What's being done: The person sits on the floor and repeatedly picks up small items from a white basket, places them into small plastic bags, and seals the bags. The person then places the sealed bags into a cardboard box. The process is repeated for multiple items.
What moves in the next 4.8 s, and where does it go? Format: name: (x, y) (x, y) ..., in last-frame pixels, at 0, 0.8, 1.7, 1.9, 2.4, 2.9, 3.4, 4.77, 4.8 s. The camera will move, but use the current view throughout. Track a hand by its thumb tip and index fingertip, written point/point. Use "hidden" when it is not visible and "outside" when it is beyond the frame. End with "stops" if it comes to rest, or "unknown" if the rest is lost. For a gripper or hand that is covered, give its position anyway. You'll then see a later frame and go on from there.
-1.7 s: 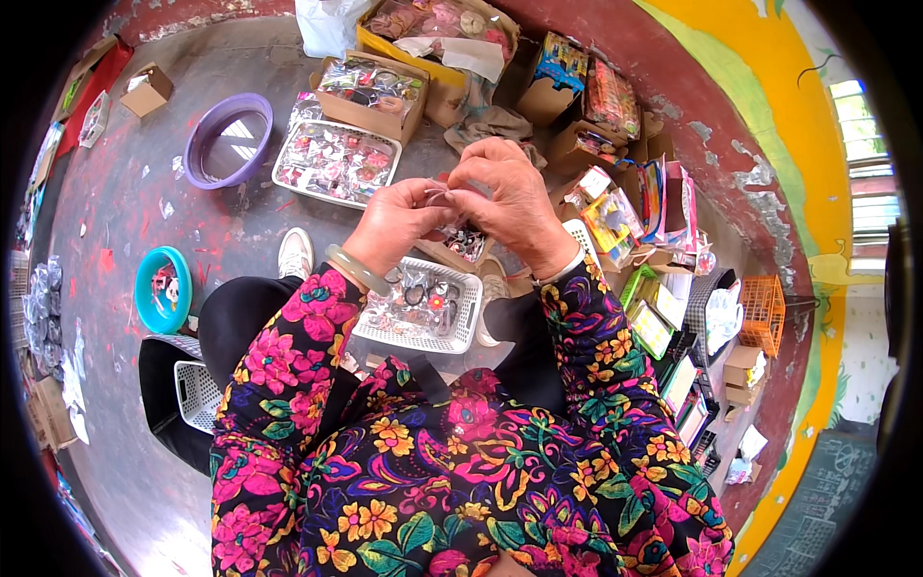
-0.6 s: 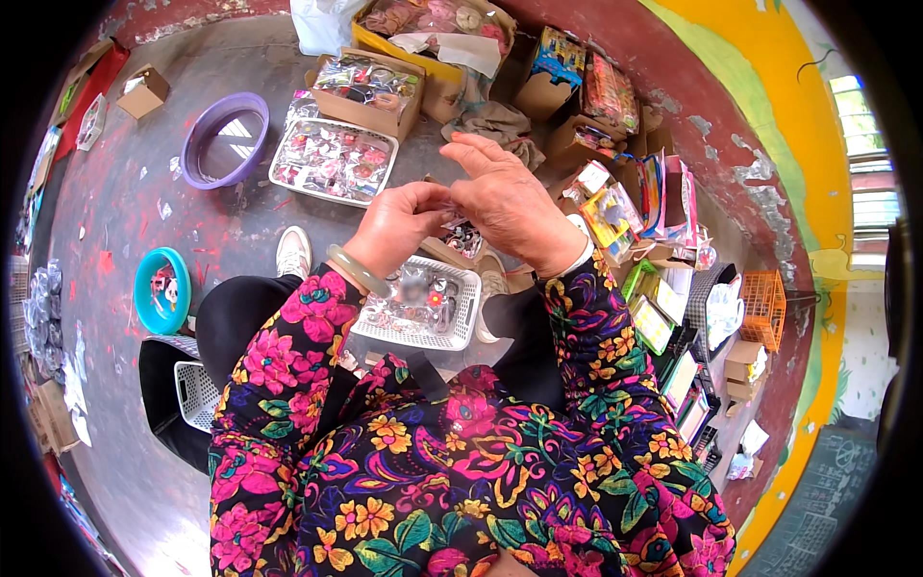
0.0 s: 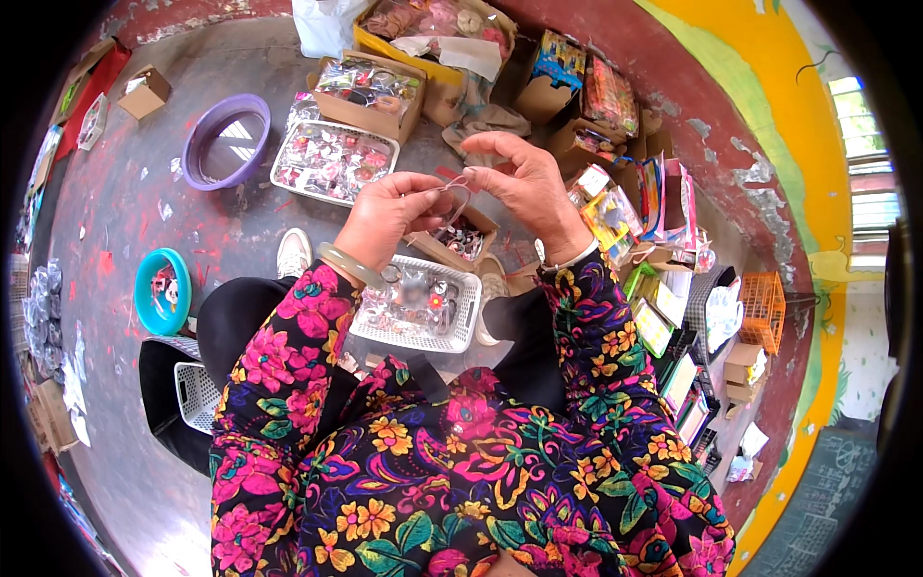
small clear plastic bag with pink hair tie: (447, 202) (438, 210) (438, 204) (439, 206) (443, 206) (426, 191) (450, 177) (441, 197) (442, 197)
red adhesive backing strip: (448, 173) (448, 176) (446, 169) (448, 171) (451, 172) (431, 149) (461, 130) (443, 148) (443, 148)
left hand: (434, 191)/(444, 185) (433, 185)/(446, 184) (433, 179)/(446, 180) (434, 181)/(448, 181) (437, 183)/(451, 184) (404, 162)/(420, 161) (420, 170)/(434, 170) stops
right hand: (468, 176)/(466, 164) (452, 193)/(458, 191) (460, 188)/(465, 188) (460, 190)/(463, 190) (459, 196)/(462, 193) (450, 176)/(451, 183) (470, 149)/(463, 159) (458, 163)/(448, 164) (459, 162)/(449, 163)

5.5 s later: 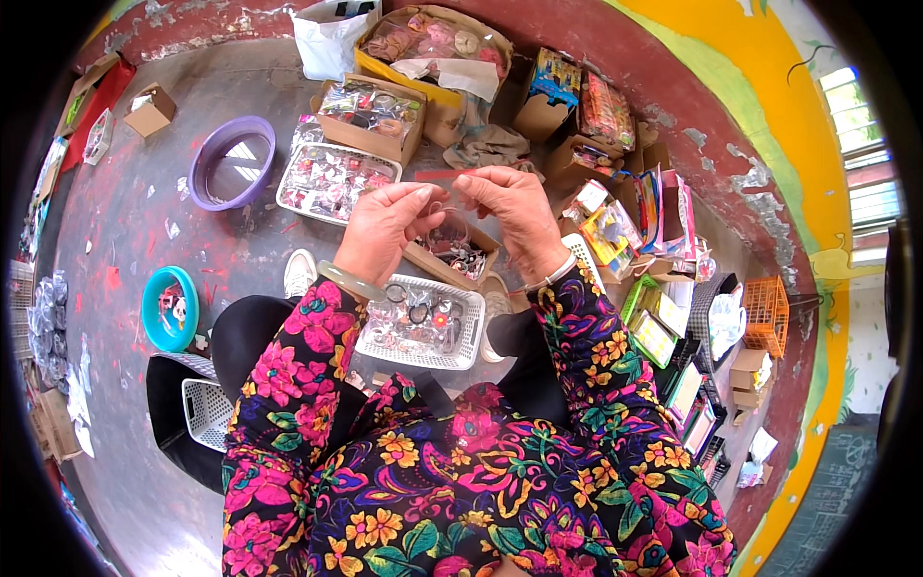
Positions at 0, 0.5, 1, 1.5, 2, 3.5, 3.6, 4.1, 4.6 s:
small clear plastic bag with pink hair tie: (444, 222) (437, 230) (437, 233) (439, 225) (442, 231) (432, 238) stops
red adhesive backing strip: (438, 175) (430, 186) (444, 185) (458, 185) (472, 185) hidden hidden hidden hidden
left hand: (420, 190)/(437, 188) (426, 197)/(442, 194) (437, 214)/(445, 210) (438, 209)/(448, 206) (426, 201)/(444, 200) (417, 204)/(429, 202) stops
right hand: (467, 179)/(460, 183) (447, 200)/(444, 194) (449, 213)/(449, 210) (457, 201)/(458, 199) (491, 178)/(485, 179) (577, 387)/(577, 386) (576, 388)/(575, 386) (585, 385)/(587, 383) (590, 376)/(592, 378)

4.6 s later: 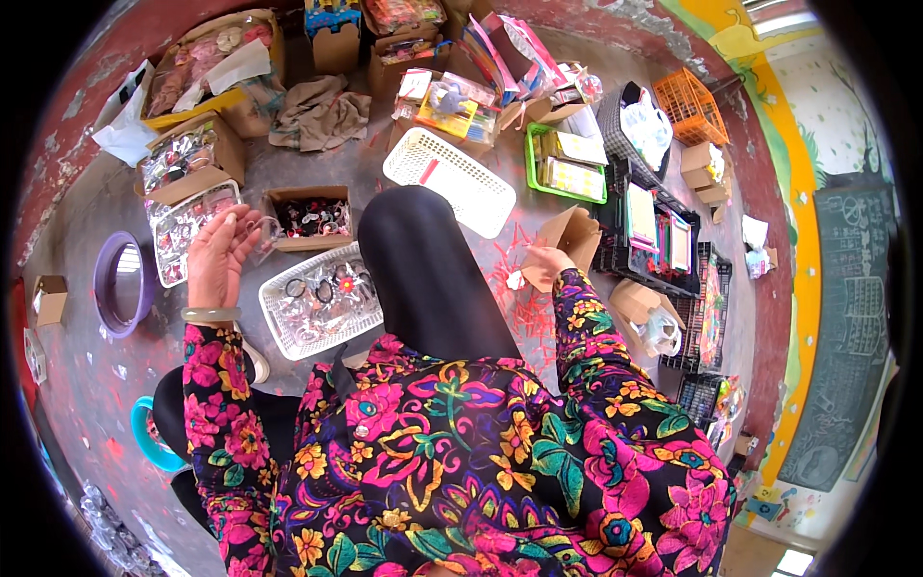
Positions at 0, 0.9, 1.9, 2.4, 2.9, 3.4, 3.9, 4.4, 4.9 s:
small clear plastic bag with pink hair tie: (263, 234) (267, 232) (240, 220) (247, 220) (255, 221) (249, 220) (246, 224) (248, 223) (238, 219)
left hand: (230, 215)/(245, 205) (235, 213)/(249, 203) (201, 211)/(216, 194) (217, 212)/(226, 198) (218, 212)/(231, 202) (212, 219)/(227, 202) (203, 226)/(222, 201) (214, 214)/(226, 205) (210, 210)/(219, 198)
right hand: (530, 249)/(536, 249) (559, 257)/(556, 257) (234, 189)/(238, 190) (241, 187)/(243, 190) (246, 187)/(240, 185) (247, 187)/(235, 187) (253, 191)/(240, 199) (253, 190)/(238, 200) (249, 163)/(240, 161)

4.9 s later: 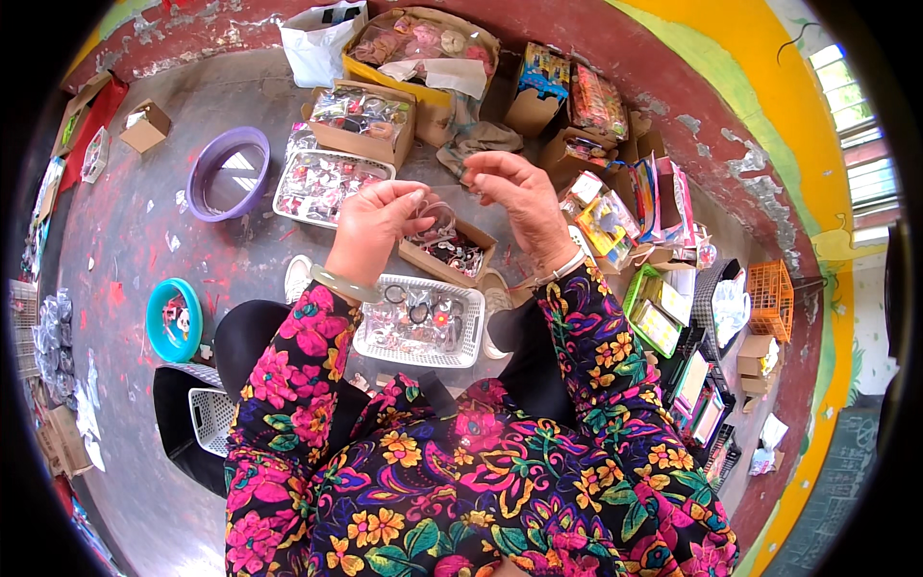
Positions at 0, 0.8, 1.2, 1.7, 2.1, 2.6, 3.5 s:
small clear plastic bag with pink hair tie: (434, 219) (443, 220) (440, 194) (443, 228) (446, 223) (443, 223) (438, 231)
left hand: (415, 194)/(426, 189) (418, 193)/(433, 187) (428, 201)/(423, 173) (434, 220)/(435, 213) (416, 217)/(421, 208) (411, 185)/(428, 194) (424, 199)/(434, 207)
right hand: (477, 183)/(466, 173) (467, 192)/(461, 191) (468, 192)/(465, 189) (451, 216)/(448, 210) (461, 208)/(459, 206) (469, 186)/(462, 190) (448, 202)/(447, 206)

